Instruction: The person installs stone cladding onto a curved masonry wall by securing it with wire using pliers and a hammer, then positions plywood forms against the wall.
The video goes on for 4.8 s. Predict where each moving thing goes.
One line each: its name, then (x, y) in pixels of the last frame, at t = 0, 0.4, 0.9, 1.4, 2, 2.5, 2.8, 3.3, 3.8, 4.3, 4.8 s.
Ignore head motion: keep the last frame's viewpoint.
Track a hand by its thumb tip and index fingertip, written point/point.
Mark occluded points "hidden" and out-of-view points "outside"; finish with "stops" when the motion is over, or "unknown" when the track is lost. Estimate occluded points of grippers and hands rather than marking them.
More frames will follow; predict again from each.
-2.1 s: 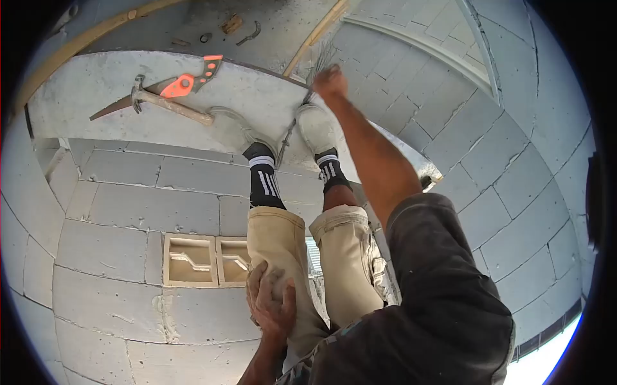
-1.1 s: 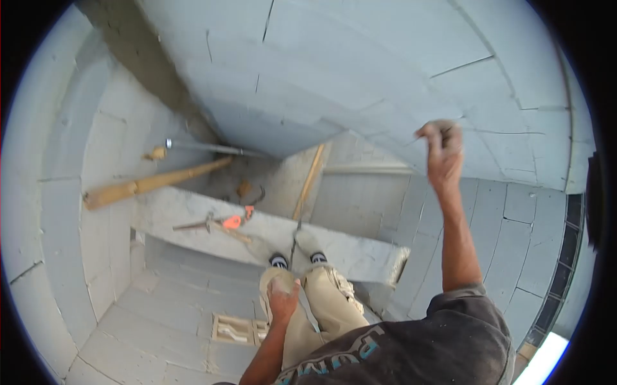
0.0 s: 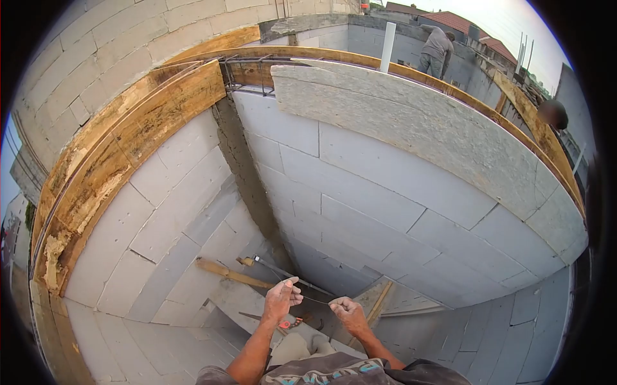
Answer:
thin loose tie wire: (316, 301) (305, 271) (327, 211) (311, 327) (334, 302) (324, 129) (318, 135) (287, 134) (313, 148) (321, 142) (265, 105)
long thin tie wire: hidden hidden hidden hidden (262, 109) (299, 132) (289, 154) (257, 136) (291, 146) (297, 144) (237, 95)
left hand: (288, 280)/(296, 280) (266, 241)/(278, 241) (233, 115)/(241, 109) (283, 41)/(288, 38) (312, 59)/(326, 66) (306, 148)/(321, 154) (293, 141)/(295, 139) (307, 118)/(315, 119) (309, 118)/(317, 120) (311, 121)/(319, 119) (309, 121)/(314, 120)
right hand: (332, 305)/(331, 305) (321, 279)/(323, 277) (330, 235)/(335, 238) (305, 332)/(305, 334) (334, 306)/(334, 306) (316, 119)/(329, 121) (316, 106)/(328, 100) (294, 95)/(306, 90) (324, 124)/(328, 122) (327, 124)/(328, 124) (294, 66)/(294, 58)

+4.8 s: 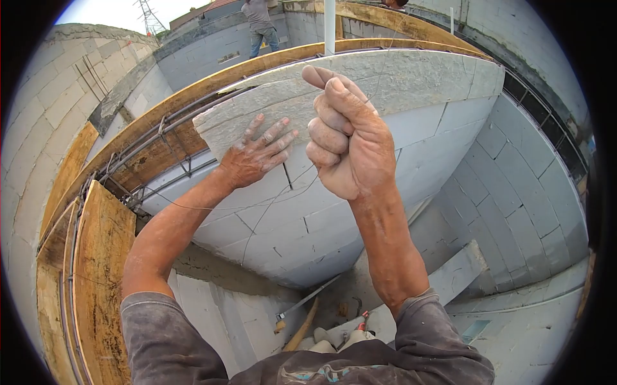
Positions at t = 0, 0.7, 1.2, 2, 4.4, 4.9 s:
thin loose tie wire: (317, 175) (316, 175) (324, 159) (348, 217) hidden hidden
long thin tie wire: (299, 193) (305, 193) (317, 176) (339, 189) stops
left hand: (281, 160)/(281, 156) (274, 154)/(287, 149) (301, 148)/(306, 141) (305, 143)/(300, 145) unknown
right hand: (346, 86)/(310, 74) (305, 149)/(301, 157) (303, 145)/(306, 160) (346, 218)/(329, 221) unknown

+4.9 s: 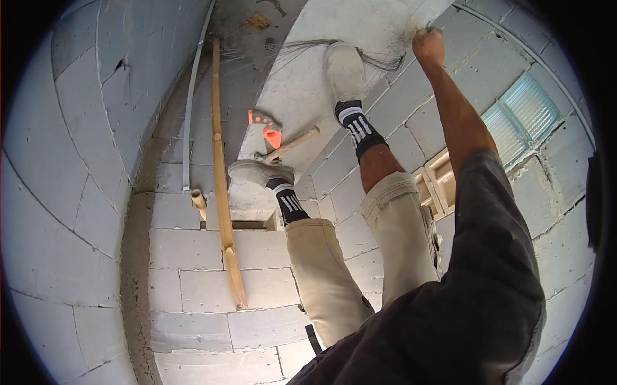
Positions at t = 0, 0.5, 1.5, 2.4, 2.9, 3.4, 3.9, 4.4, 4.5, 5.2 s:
claw hammer with wooden handle: (289, 145) (289, 145) outside hidden hidden hidden hidden hidden hidden hidden

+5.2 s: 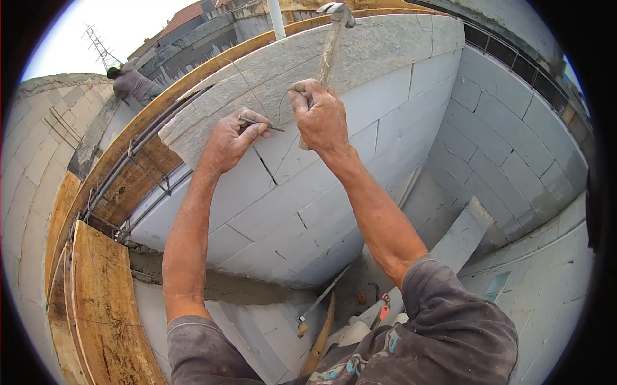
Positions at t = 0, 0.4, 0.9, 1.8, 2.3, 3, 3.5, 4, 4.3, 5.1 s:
claw hammer with wooden handle: (324, 72) (307, 148) (330, 81) (312, 84) (317, 114) (328, 115) (338, 112) (324, 79) (322, 71) (263, 76)
long steel nail: (262, 124) (259, 121) (259, 121) (257, 120) (271, 133) (284, 122) (287, 114) (288, 116) (291, 112) (281, 115)
long thin tie wire: (286, 93) (262, 162) (284, 101) (267, 123) (272, 140) (288, 135) (295, 124) (275, 121) (266, 120) (281, 142)
left hand: (265, 125)/(266, 125) (261, 121)/(260, 122) (263, 122)/(260, 123) (260, 118)/(258, 119) (269, 127)/(262, 124) (277, 118)/(278, 120) (293, 112)/(284, 112) (270, 116)/(260, 111) (258, 110)/(258, 110) (270, 137)/(276, 133)
right hand: (293, 94)/(294, 93) (266, 173)/(266, 165) (289, 98)/(290, 99) (278, 113)/(280, 109) (278, 130)/(277, 133) (293, 137)/(288, 133) (308, 126)/(305, 128) (309, 115)/(307, 115) (317, 112)/(312, 112) (306, 94)/(297, 105)

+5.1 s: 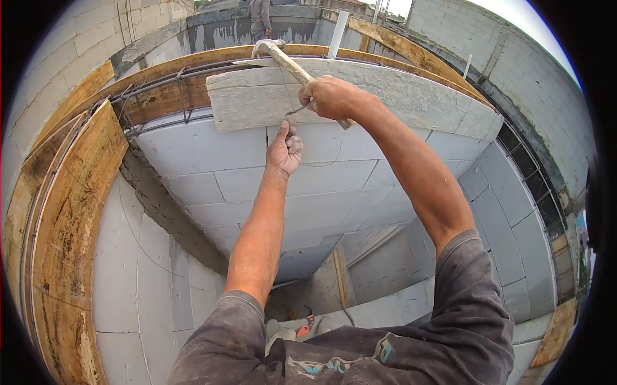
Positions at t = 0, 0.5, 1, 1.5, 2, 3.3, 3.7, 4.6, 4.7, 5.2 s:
claw hammer with wooden handle: (300, 76) (294, 77) (297, 72) (294, 81) (296, 82) (349, 121) (334, 115) (327, 125) (328, 123) (348, 124)
long steel nail: (297, 110) (296, 108) (296, 111) (283, 114) (286, 117) (291, 23) (299, 115) (296, 113) (300, 113) (311, 113)
long thin tie wire: (287, 130) (295, 130) (273, 108) (279, 135) (278, 122) (278, 46) (284, 116) (293, 128) (292, 128) (287, 109)
left hand: (283, 123)/(289, 123) (296, 121)/(292, 126) (271, 105)/(276, 107) (286, 138)/(283, 131) (292, 123)/(282, 114) (270, 19)/(268, 23) (278, 107)/(281, 111) (292, 125)/(291, 123) (292, 123)/(291, 123) (293, 103)/(292, 113)
right hand: (322, 105)/(312, 108) (308, 99)/(301, 104) (313, 98)/(305, 103) (301, 110)/(295, 111) (311, 106)/(300, 105) (332, 132)/(345, 131) (315, 122)/(319, 119) (312, 124)/(323, 126) (312, 121)/(322, 125) (328, 121)/(337, 128)

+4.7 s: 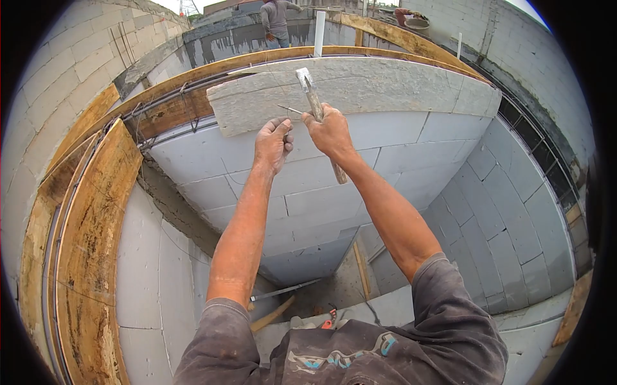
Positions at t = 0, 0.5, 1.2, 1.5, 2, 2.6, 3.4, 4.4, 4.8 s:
claw hammer with wooden handle: (319, 116) (336, 113) (333, 122) (312, 107) (329, 120) (326, 135) (307, 124) (290, 124) (293, 122)
long steel nail: (292, 110) (301, 108) (299, 113) (296, 112) (296, 116) (304, 136) (285, 124) hidden hidden
long thin tie wire: (288, 124) (282, 108) (281, 132) (290, 138) (259, 111) (290, 146) (280, 136) (274, 138) (274, 137)
left hand: (287, 120)/(287, 120) (287, 102)/(288, 111) (284, 130)/(282, 134) (290, 133)/(292, 138) (254, 107)/(257, 110) (289, 143)/(290, 144) (287, 134)/(283, 135) (280, 137)/(278, 140) (282, 136)/(280, 135)
right hand: (304, 115)/(314, 118) (318, 113)/(326, 118) (314, 117)/(321, 121) (310, 114)/(315, 110) (311, 123)/(314, 126) (317, 140)/(323, 141) (303, 129)/(311, 127) (295, 133)/(299, 128) (294, 126)/(298, 122)

